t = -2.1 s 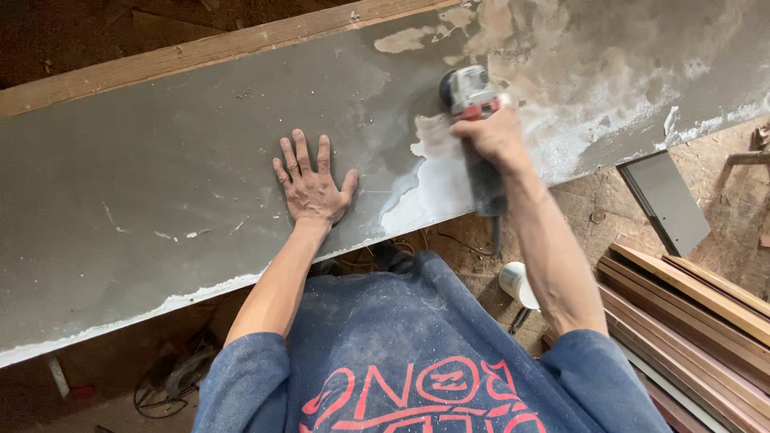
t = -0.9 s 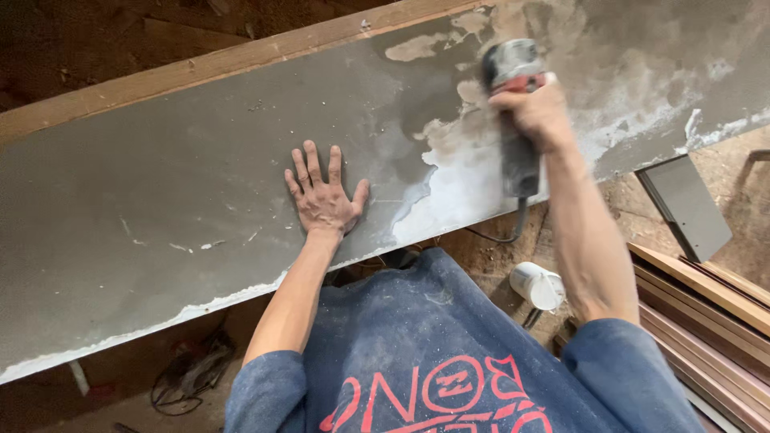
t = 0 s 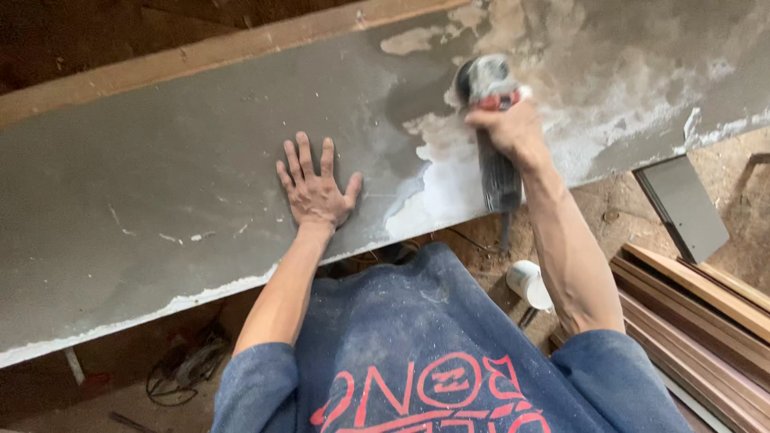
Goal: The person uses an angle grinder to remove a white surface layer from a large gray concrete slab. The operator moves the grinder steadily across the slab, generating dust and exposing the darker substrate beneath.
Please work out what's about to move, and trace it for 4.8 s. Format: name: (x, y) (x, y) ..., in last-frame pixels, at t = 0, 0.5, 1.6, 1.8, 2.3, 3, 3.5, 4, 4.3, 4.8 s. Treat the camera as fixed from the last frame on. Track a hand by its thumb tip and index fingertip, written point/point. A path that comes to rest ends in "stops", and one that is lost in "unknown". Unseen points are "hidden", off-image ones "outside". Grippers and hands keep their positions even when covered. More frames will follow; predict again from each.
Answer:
gray and red angle grinder: (494, 132) (480, 139) (511, 99) (495, 108) (482, 92) (468, 81) (444, 66) (455, 59) (377, 89) (471, 67)
right hand: (467, 123)/(489, 109) (456, 131)/(491, 109) (480, 88)/(490, 87) (467, 94)/(486, 76) (469, 67)/(483, 53) (435, 68)/(460, 50) (412, 58)/(436, 40) (425, 49)/(446, 31) (346, 87)/(378, 53) (438, 56)/(466, 32)

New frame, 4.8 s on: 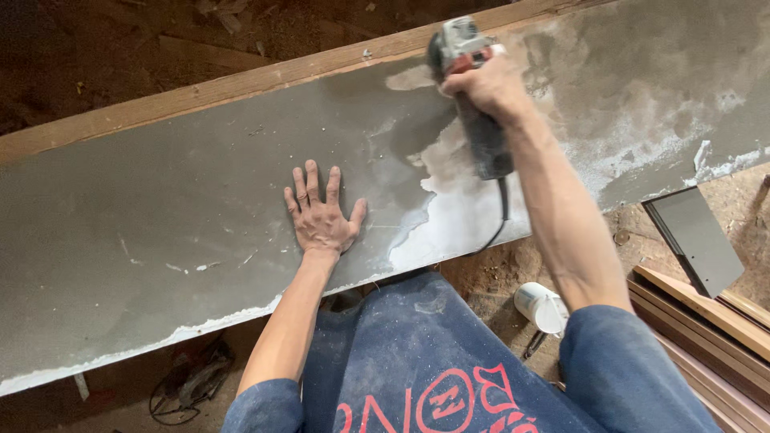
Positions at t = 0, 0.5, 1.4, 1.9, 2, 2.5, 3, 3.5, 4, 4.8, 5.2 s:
gray and red angle grinder: (476, 97) (519, 79) (489, 138) (480, 136) (477, 137) (512, 122) (461, 164) (477, 142) (455, 136) (472, 112) (451, 114)
left hand: (363, 207)/(335, 169) (359, 208)/(332, 171) (373, 193)/(344, 155) (377, 188)/(346, 149) (379, 187)/(349, 147) (405, 165)/(375, 124) (373, 185)/(343, 146) (370, 191)/(342, 154) stops
right hand: (444, 88)/(471, 63) (487, 62)/(514, 43) (466, 129)/(486, 110) (457, 122)/(474, 106) (456, 124)/(471, 110) (481, 115)/(489, 101) (443, 160)/(462, 135) (448, 138)/(470, 122) (436, 117)/(455, 102) (432, 106)/(446, 95) (415, 104)/(431, 96)

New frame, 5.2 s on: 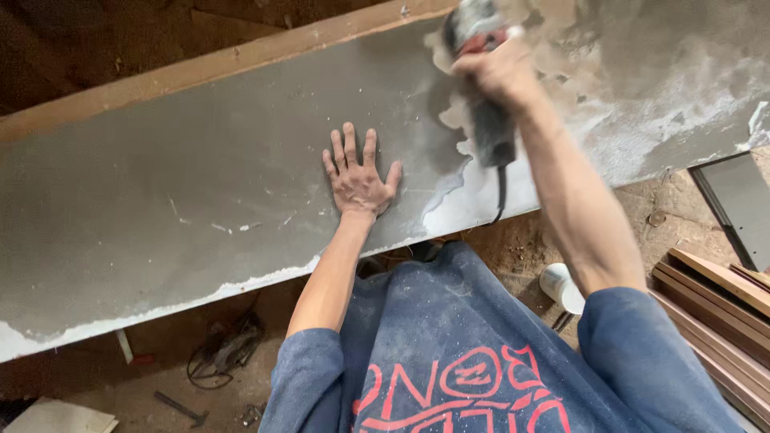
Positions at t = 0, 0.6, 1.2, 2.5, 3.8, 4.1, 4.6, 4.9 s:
gray and red angle grinder: (485, 79) (537, 76) (416, 81) (390, 97) (510, 114) (456, 147) (537, 140) (492, 186)
left hand: (397, 168)/(370, 131) (385, 174)/(358, 137) (389, 174)/(364, 137) (414, 169)/(388, 133) (358, 174)/(333, 138) (355, 170)/(331, 135) (379, 158)/(354, 122) (356, 179)/(337, 139)
right hand: (449, 69)/(465, 61) (511, 60)/(543, 44) (381, 80)/(415, 41) (361, 93)/(391, 52) (482, 114)/(498, 85) (432, 142)/(455, 115) (516, 126)/(538, 115) (467, 171)/(492, 159)

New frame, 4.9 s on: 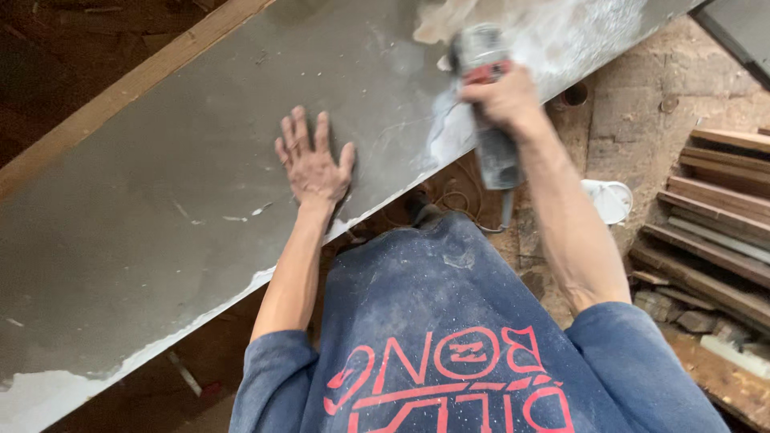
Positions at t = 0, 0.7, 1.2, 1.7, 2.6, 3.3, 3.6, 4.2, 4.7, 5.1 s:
gray and red angle grinder: (490, 106) (462, 147) (489, 155) (480, 172) (466, 162) (423, 156) (476, 109) (484, 104) (471, 104) (467, 115)
left hand: (352, 146)/(322, 111) (349, 150)/(316, 115) (346, 152)/(312, 117) (342, 149)/(310, 114) (346, 143)/(312, 107) (343, 144)/(310, 109) (342, 147)/(308, 114) (342, 147)/(308, 112) (323, 158)/(294, 121) (320, 158)/(283, 122)
right hand: (460, 98)/(482, 79) (444, 137)/(462, 124) (450, 148)/(475, 129) (447, 166)/(484, 141) (435, 153)/(455, 129) (399, 150)/(419, 134) (448, 100)/(468, 81) (465, 93)/(485, 70) (435, 96)/(458, 81) (425, 110)/(447, 99)

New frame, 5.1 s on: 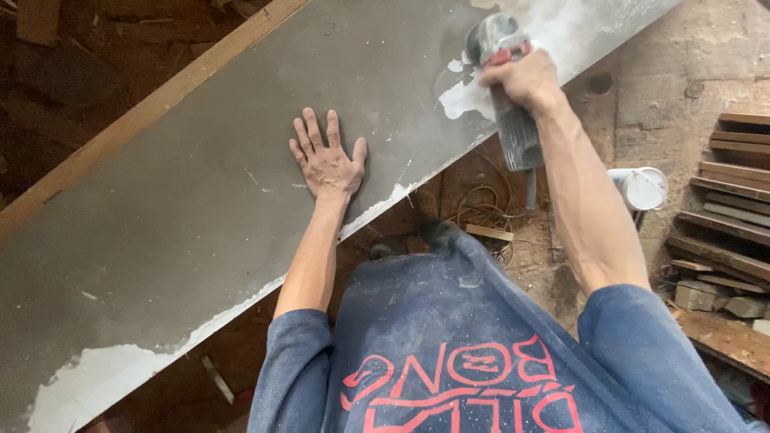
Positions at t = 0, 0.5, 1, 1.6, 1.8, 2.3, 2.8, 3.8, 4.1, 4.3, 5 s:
gray and red angle grinder: (510, 90) (491, 119) (523, 63) (470, 109) (532, 64) (438, 94) (502, 82) (452, 113) (510, 69) (507, 65) (513, 46)
right hand: (469, 87)/(487, 78) (471, 109)/(489, 97) (491, 56)/(523, 32) (446, 107)/(466, 87) (502, 51)/(517, 33) (409, 98)/(430, 67) (484, 63)/(495, 51) (431, 107)/(456, 78) (477, 65)/(487, 56) (484, 53)/(496, 42) (490, 40)/(513, 12)

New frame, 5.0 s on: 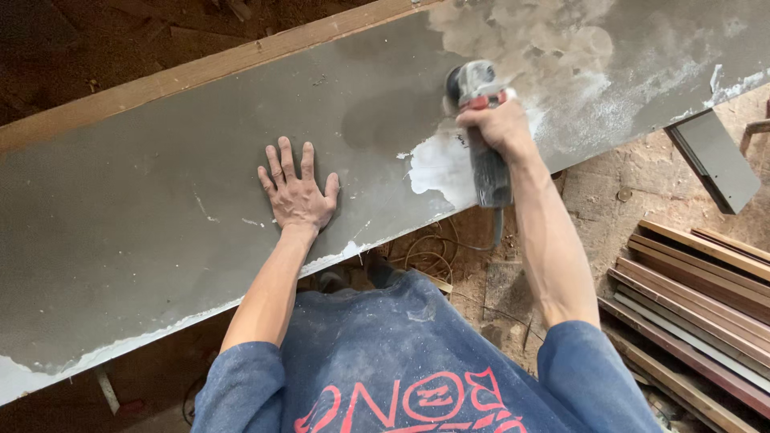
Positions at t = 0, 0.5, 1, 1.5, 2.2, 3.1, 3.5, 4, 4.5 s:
gray and red angle grinder: (485, 132) (491, 98) (477, 116) (482, 97) (475, 115) (466, 130) (476, 129) (470, 110) (469, 99)
right hand: (466, 122)/(491, 103) (463, 82)/(477, 71) (453, 104)/(467, 92) (455, 76)/(461, 75) (449, 94)/(461, 79) (450, 110)/(470, 92) (446, 118)/(472, 101) (443, 99)/(452, 87) (440, 83)/(469, 62)

